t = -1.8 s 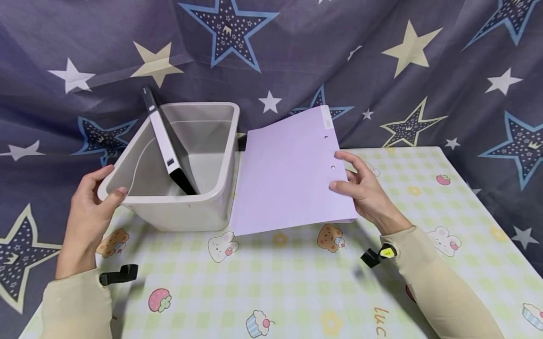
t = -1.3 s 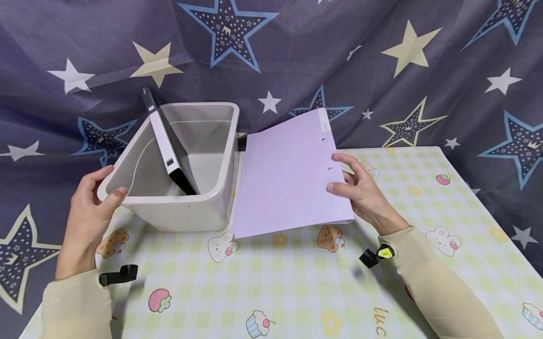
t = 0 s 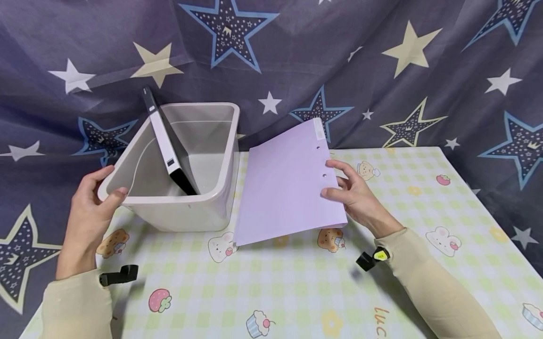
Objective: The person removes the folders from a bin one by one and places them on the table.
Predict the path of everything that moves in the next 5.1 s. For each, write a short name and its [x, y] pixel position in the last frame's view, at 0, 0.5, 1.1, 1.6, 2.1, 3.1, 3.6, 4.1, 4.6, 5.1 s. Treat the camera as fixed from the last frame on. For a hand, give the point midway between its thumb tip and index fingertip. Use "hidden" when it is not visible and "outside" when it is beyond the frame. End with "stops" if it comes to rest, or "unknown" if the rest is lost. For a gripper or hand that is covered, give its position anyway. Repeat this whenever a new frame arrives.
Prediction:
light purple folder: [287, 186] [285, 189] [285, 193] [286, 196] stops
right hand: [318, 178] [315, 181] [313, 185] [314, 191] [314, 197] [315, 198] [315, 199] [317, 199] stops

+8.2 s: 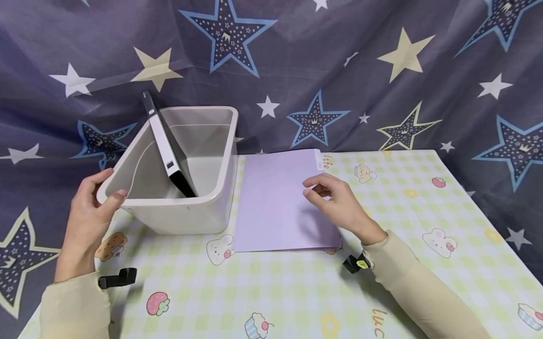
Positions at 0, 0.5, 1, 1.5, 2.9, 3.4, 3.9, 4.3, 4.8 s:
right hand: [297, 188] [289, 185] [278, 180] [265, 178] [240, 169] [229, 165] [220, 158] [211, 157] [200, 154]

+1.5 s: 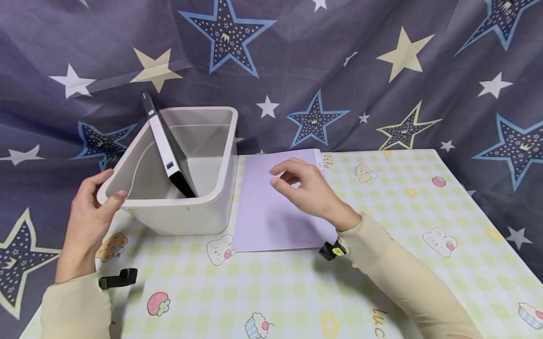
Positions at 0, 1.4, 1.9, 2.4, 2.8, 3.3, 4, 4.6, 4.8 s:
right hand: [265, 178] [239, 170] [229, 165] [220, 158] [210, 157] [199, 154] [181, 149] [166, 149] [162, 150]

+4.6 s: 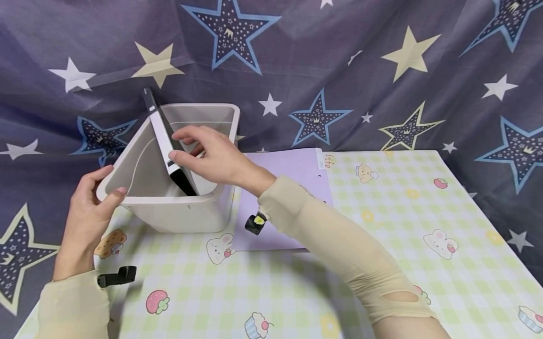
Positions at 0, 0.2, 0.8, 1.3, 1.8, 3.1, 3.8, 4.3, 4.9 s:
black folder with white spine label: [171, 146] [171, 146] [176, 148] [191, 147] [195, 146] [203, 145] stops
right hand: [168, 146] [164, 147] [168, 150] [185, 146] [183, 139] [205, 131] [202, 134] [204, 132] [210, 130]

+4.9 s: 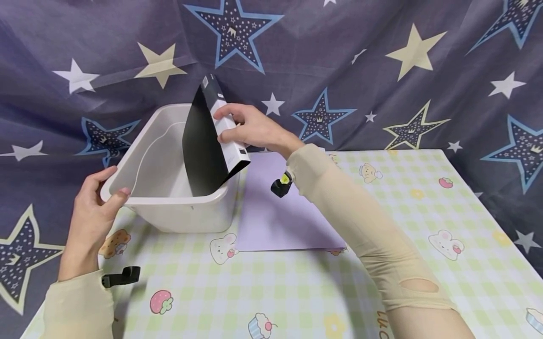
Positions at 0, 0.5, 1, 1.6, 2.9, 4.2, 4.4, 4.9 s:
black folder with white spine label: [208, 142] [209, 141] [211, 140] [212, 142] [215, 143] [222, 142] [224, 142] [229, 143]
right hand: [213, 130] [217, 128] [223, 128] [229, 129] [235, 132] [249, 131] [251, 131] [257, 133]

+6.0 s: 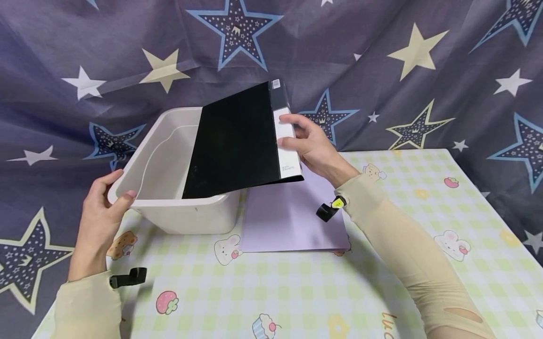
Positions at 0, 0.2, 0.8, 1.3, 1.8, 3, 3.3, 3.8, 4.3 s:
black folder with white spine label: [242, 142] [243, 142] [249, 141] [253, 139] [258, 138] [268, 138] [274, 138] [285, 141] [292, 142]
right hand: [273, 132] [275, 133] [280, 133] [286, 131] [290, 130] [306, 128] [313, 130] [324, 133] [332, 136]

